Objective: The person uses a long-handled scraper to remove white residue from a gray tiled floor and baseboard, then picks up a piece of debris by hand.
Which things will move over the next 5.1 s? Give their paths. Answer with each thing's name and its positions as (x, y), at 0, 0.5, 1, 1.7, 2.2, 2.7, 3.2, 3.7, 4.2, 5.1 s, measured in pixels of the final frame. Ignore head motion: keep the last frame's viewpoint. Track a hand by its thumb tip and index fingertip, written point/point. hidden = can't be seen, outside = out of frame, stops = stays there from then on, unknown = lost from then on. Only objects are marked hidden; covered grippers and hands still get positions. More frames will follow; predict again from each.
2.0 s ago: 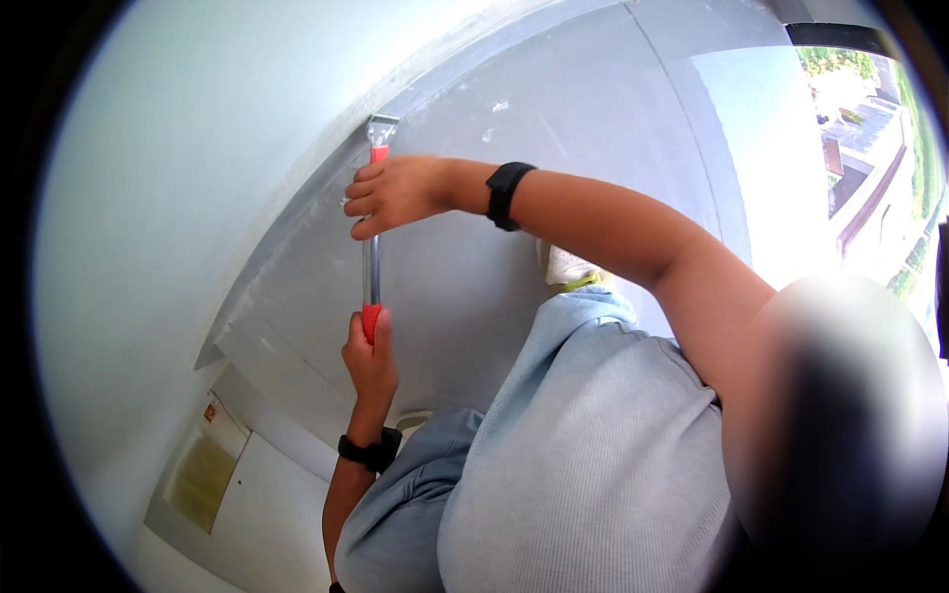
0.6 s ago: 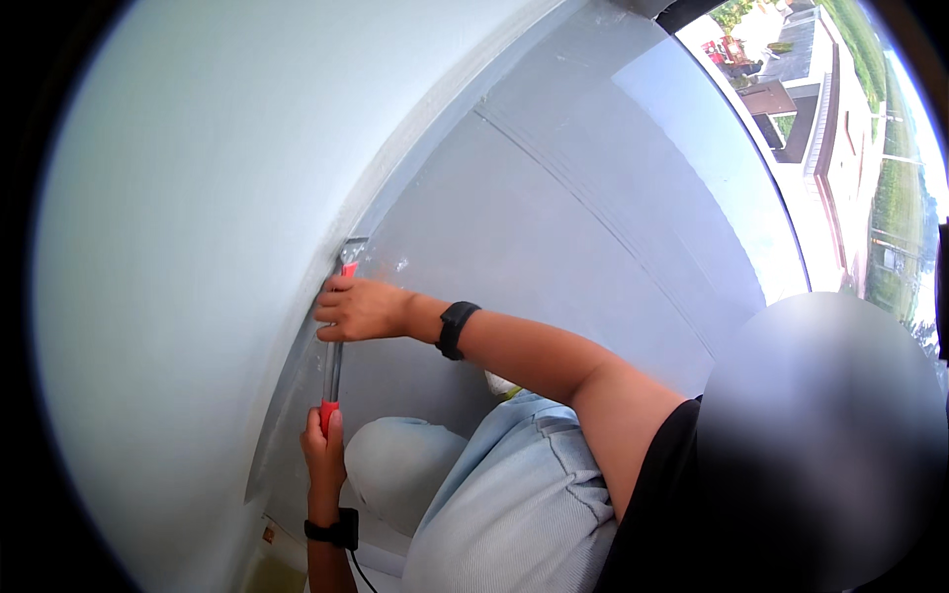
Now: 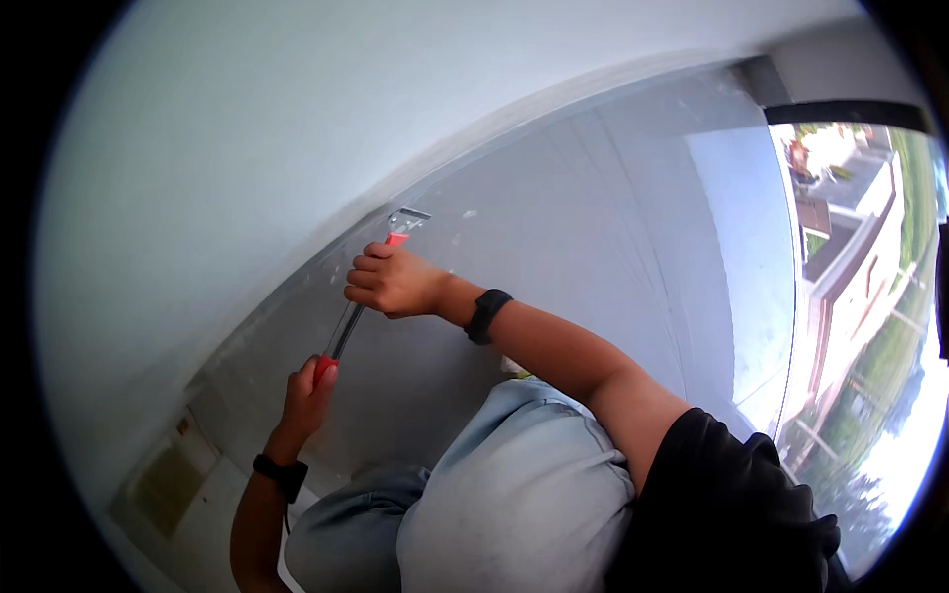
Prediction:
long metal scraper with red grips: (357, 304) (388, 412) (359, 379) (309, 377) (297, 364) (306, 364) (309, 361) (312, 355) (303, 382) (359, 345)
left hand: (332, 367)/(329, 377) (379, 455)/(408, 478) (357, 408)/(378, 414) (331, 415)/(330, 409) (308, 402)/(301, 404) (320, 407)/(313, 408) (321, 403)/(318, 403) (324, 402)/(318, 401) (308, 433)/(296, 430) (389, 389)/(394, 385)
right hand: (365, 303)/(361, 298) (403, 383)/(397, 375) (355, 336)/(347, 341) (309, 361)/(300, 365) (307, 346)/(292, 356) (305, 351)/(299, 354) (310, 353)/(304, 353) (314, 354)/(306, 352) (314, 364)/(304, 369) (342, 319)/(339, 314)

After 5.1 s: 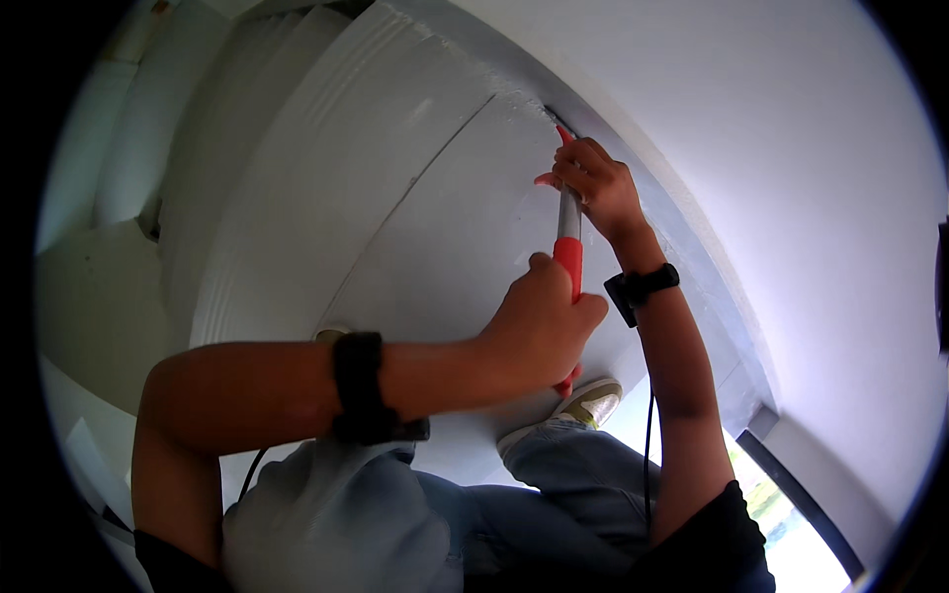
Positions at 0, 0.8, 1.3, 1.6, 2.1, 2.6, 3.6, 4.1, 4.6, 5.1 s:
long metal scraper with red grips: (569, 227) (548, 230) (538, 223) (539, 230) (539, 256) (555, 262) (581, 299) (567, 295) (478, 167) (502, 167)
left hand: (592, 309)/(562, 301) (552, 315)/(521, 306) (544, 303)/(513, 294) (535, 311)/(511, 298) (541, 339)/(514, 322) (556, 344)/(535, 333) (569, 387)/(545, 365) (553, 371)/(539, 349) (386, 185)/(356, 184) (439, 180)/(404, 194)
right hand: (546, 178)/(561, 177) (537, 177)/(558, 179) (529, 172)/(547, 169) (534, 174)/(549, 174) (543, 179)/(558, 180) (552, 191)/(566, 192) (582, 220)/(596, 224) (574, 223)/(587, 223) (514, 175)/(521, 167) (532, 165)/(533, 170)

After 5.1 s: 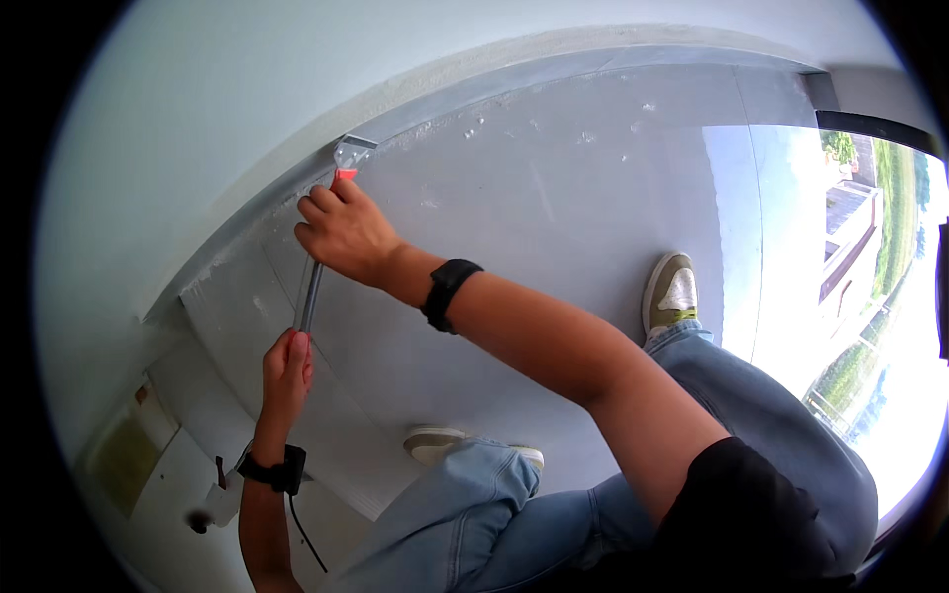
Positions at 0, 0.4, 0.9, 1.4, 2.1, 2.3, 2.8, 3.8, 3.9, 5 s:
long metal scraper with red grips: (316, 264) (315, 265) (368, 234) (352, 248) (413, 200) (388, 218) (480, 169) (562, 201) (559, 213) (651, 194)
left hand: (305, 329)/(308, 358) (303, 330)/(305, 361) (345, 313)/(343, 343) (336, 318)/(337, 349) (387, 280)/(382, 316) (374, 292)/(370, 326) (443, 245)/(429, 284) (567, 247)/(558, 293) (562, 265)/(556, 310) (722, 222)/(723, 243)
right hand: (325, 232)/(329, 235) (324, 233)/(330, 235) (371, 207)/(373, 206) (353, 220)/(359, 223) (415, 173)/(418, 176) (400, 186)/(402, 189) (481, 145)/(483, 143) (588, 155)/(584, 154) (581, 167)/(577, 165) (591, 141)/(589, 140)

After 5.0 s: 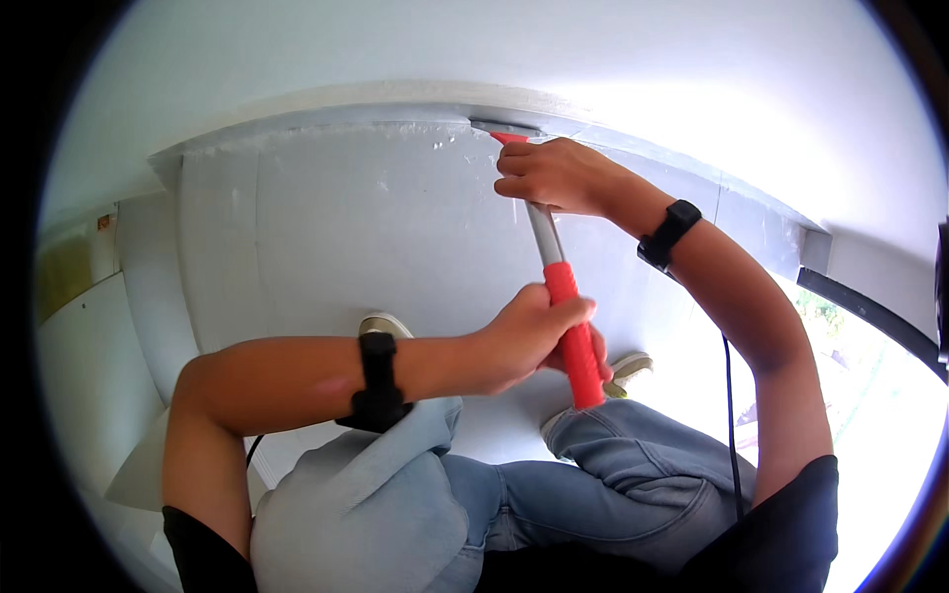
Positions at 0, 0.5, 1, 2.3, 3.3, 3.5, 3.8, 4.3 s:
long metal scraper with red grips: (552, 252) (557, 252) (508, 236) (465, 203) (454, 185) (468, 185) (454, 184) (430, 203)
left hand: (593, 298)/(591, 319) (599, 310)/(594, 330) (558, 303)/(552, 309) (467, 229)/(474, 247) (454, 213)/(457, 232) (477, 215)/(477, 236) (458, 218)/(461, 237) (437, 228)/(440, 256)
right hand: (537, 191)/(530, 188) (539, 191)/(529, 188) (495, 182)/(484, 180) (464, 161)/(450, 160) (462, 151)/(450, 151) (460, 153)/(452, 153) (454, 151)/(447, 151) (433, 151)/(427, 152)

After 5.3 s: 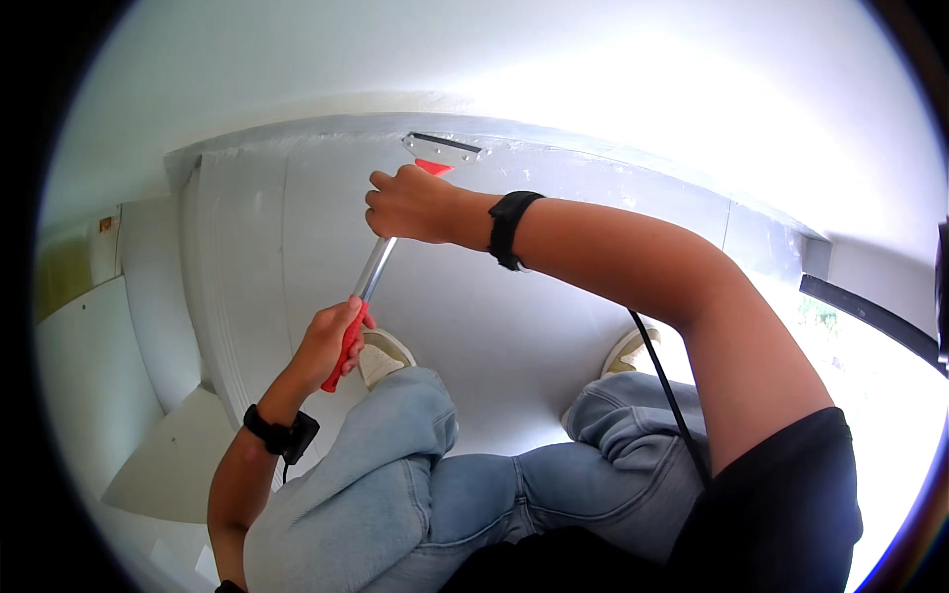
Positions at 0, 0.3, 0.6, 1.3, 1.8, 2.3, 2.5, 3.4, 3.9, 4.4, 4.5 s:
long metal scraper with red grips: (377, 261) (354, 232) (352, 208) (347, 201) (352, 196) (412, 194) (341, 209) (429, 206) (493, 201) (518, 188) (605, 209)
left hand: (366, 318)/(362, 328) (341, 285)/(329, 292) (328, 261)/(310, 265) (320, 253)/(298, 255) (321, 248)/(299, 253) (367, 247)/(343, 248) (318, 259)/(299, 266) (399, 258)/(373, 261) (450, 251)/(420, 250) (478, 238)/(461, 219) (555, 255)/(550, 226)
right hand: (399, 218)/(398, 218) (377, 196)/(376, 196) (390, 184)/(392, 191) (389, 174)/(391, 184) (392, 173)/(393, 181) (440, 176)/(443, 176) (378, 182)/(383, 189) (468, 188)/(470, 193) (536, 184)/(540, 192) (553, 178)/(552, 178) (630, 192)/(632, 192)

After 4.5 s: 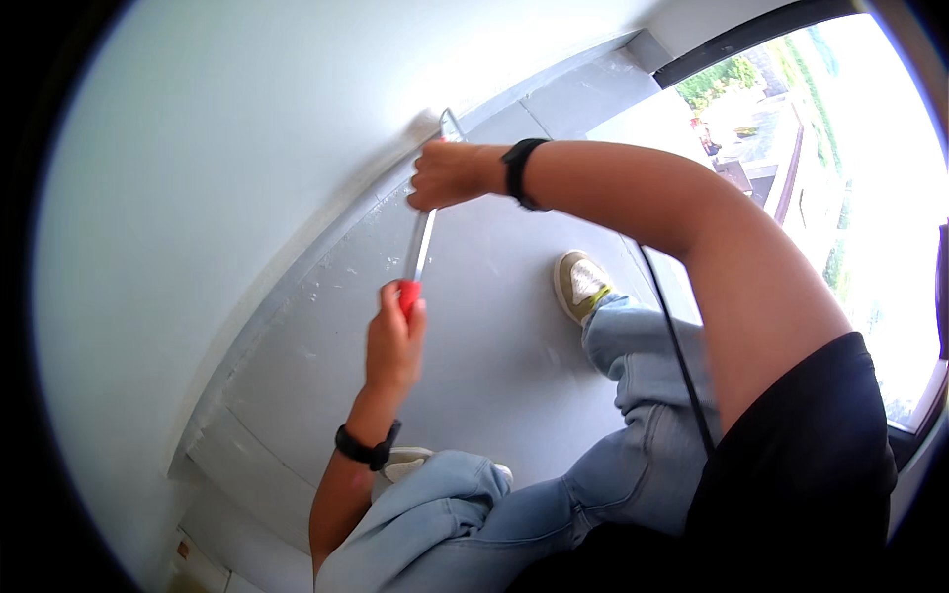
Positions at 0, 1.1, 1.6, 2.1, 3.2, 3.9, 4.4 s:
long metal scraper with red grips: (424, 230) (407, 235) (445, 181) (539, 131) (600, 95) (634, 123) (661, 136)
left hand: (418, 300)/(400, 283) (391, 316)/(368, 308) (446, 256)/(415, 273) (560, 189)/(546, 207) (622, 125)/(607, 136) (621, 116)/(640, 156) (677, 144)/(675, 175)
right hand: (433, 196)/(435, 194) (430, 217)/(429, 209) (453, 151)/(460, 150) (526, 107)/(538, 98) (590, 72)/(600, 71) (631, 105)/(644, 103) (659, 109)/(658, 105)

